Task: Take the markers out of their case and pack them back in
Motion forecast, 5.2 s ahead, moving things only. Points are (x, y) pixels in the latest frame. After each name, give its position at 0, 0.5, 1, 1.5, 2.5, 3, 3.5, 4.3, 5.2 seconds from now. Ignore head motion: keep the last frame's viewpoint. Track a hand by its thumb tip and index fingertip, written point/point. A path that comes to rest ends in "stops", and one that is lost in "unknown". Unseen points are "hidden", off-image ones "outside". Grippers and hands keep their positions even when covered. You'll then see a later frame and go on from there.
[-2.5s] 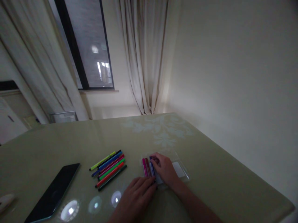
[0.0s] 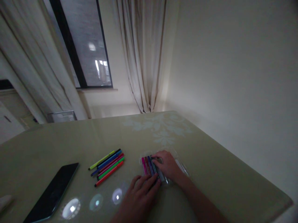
orange marker: (109, 174) (109, 174) (129, 173) (150, 167) (161, 158) (156, 169) (155, 169) (145, 167) (145, 167)
bright green marker: (111, 168) (111, 168) (111, 168) (111, 168) (111, 168) (111, 168) (111, 168) (141, 179) (157, 167)
left hand: (151, 194)/(162, 181) (129, 174)/(133, 167) (134, 168)/(135, 170) (144, 175)/(146, 173) (149, 195)/(156, 178) (143, 190)/(159, 180) (142, 185)/(152, 176) (143, 173)/(145, 172) (157, 194)/(165, 184)
right hand: (153, 161)/(150, 158) (153, 159)/(151, 156) (148, 159)/(147, 158) (152, 153)/(152, 150) (157, 147)/(155, 146) (152, 159)/(150, 154) (154, 160)/(153, 161) (144, 166)/(143, 166) (157, 162)/(155, 161)

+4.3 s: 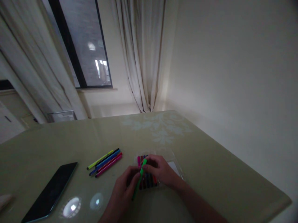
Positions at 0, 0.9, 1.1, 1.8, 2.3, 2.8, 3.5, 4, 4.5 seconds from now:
clear plastic marker case: (158, 169) (159, 169) (159, 168) (159, 168) (159, 168) (150, 168) stops
bright green marker: (139, 178) (155, 166) (156, 170) (145, 167) stops
pink marker: (109, 166) (109, 166) (109, 166) (141, 177) (150, 165) (155, 167) (151, 165) (150, 167) (151, 168)
red marker: (110, 163) (110, 163) (110, 163) (110, 163) (110, 163) (110, 163) (110, 163) (110, 163) (120, 158)
left hand: (141, 173)/(144, 171) (155, 194)/(164, 184) (148, 186)/(154, 176) (142, 172)/(144, 170) (145, 181)/(147, 173) (144, 187)/(150, 174) (146, 190)/(156, 176) (137, 177)/(141, 168) (119, 162)/(121, 162)
right hand: (142, 166)/(142, 166) (156, 161)/(154, 160) (155, 159)/(154, 159) (144, 162)/(144, 163) (150, 155)/(146, 154) (153, 156)/(149, 154) (151, 162)/(150, 161) (151, 159)/(151, 162) (146, 160)/(146, 163)

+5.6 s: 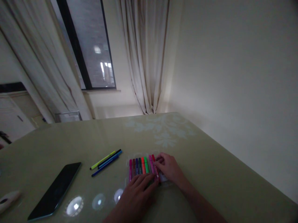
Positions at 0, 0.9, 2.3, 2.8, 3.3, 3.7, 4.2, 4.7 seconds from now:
clear plastic marker case: (149, 171) (149, 171) (149, 172) (147, 172) (140, 174) stops
red marker: (156, 168) (142, 170) stops
dark blue marker: (105, 166) (109, 169) (149, 170) (152, 169) (150, 169) (146, 171) stops
left hand: (149, 196)/(159, 180) (111, 166)/(113, 166) (140, 176)/(145, 170) (146, 192)/(152, 177) (144, 190)/(148, 176) (140, 188)/(151, 180) (143, 187)/(150, 177) (107, 165)/(108, 165)
right hand: (155, 163)/(154, 161) (153, 158)/(152, 162) (149, 160)/(148, 160) (149, 158)/(151, 160) (150, 161)/(153, 162) (148, 164)/(149, 164) (150, 168)/(149, 170) (149, 166)/(148, 168)

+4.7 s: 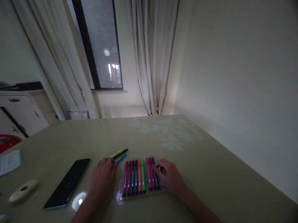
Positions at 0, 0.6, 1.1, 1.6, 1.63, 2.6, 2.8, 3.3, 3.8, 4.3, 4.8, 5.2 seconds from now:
light blue marker: (118, 160) (153, 163) (152, 167) (160, 170) (159, 170) (159, 173) (161, 178) stops
yellow marker: (115, 155) (115, 155) (115, 155) (115, 155) (115, 155) (115, 155) (111, 157) (145, 166) (153, 165) (152, 170) (164, 171) (163, 171)
left hand: (115, 163)/(115, 163) (146, 176)/(148, 170) (144, 178)/(145, 172) (150, 197)/(163, 184) (151, 197)/(163, 185) (126, 168)/(129, 160) (105, 164)/(107, 159) (140, 170)/(140, 165) (146, 177)/(148, 172) (147, 178)/(147, 173) (154, 200)/(163, 182) (156, 202)/(163, 183)
right hand: (155, 168)/(154, 170) (154, 161)/(152, 164) (155, 160)/(151, 162) (158, 164)/(157, 163) (158, 164)/(157, 164) (158, 166)/(158, 169) (157, 167)/(157, 169) (153, 163)/(150, 165) (154, 161)/(151, 162) (155, 161)/(150, 158) (160, 161)/(158, 159) (160, 162)/(159, 163)

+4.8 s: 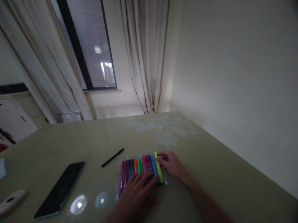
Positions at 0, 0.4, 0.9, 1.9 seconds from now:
left hand: (152, 197)/(159, 178) (153, 199)/(160, 180) (152, 194)/(159, 175) (147, 185)/(154, 174)
right hand: (157, 158)/(155, 156) (156, 160)/(156, 160) (157, 161)/(156, 162) (158, 164)/(156, 164)

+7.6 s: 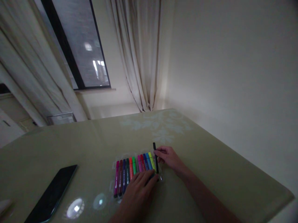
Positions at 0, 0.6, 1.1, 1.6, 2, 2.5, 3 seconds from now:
clear plastic marker case: (137, 173) (138, 172) (138, 172) (138, 173) (138, 172) (138, 168) (136, 161)
black marker: (156, 159) (159, 155) (162, 155) (158, 165) (157, 165) (157, 162) hidden
left hand: (152, 185)/(160, 177) (151, 186)/(160, 177) (150, 186)/(159, 177) (149, 187)/(160, 176) (153, 188)/(159, 175) (118, 161)/(116, 157) (135, 169)/(129, 155)
right hand: (154, 151)/(154, 154) (158, 146)/(153, 148) (158, 145)/(154, 147) (154, 154)/(154, 153) (154, 158)/(156, 158) (155, 150)/(157, 159) (144, 179)/(136, 163)

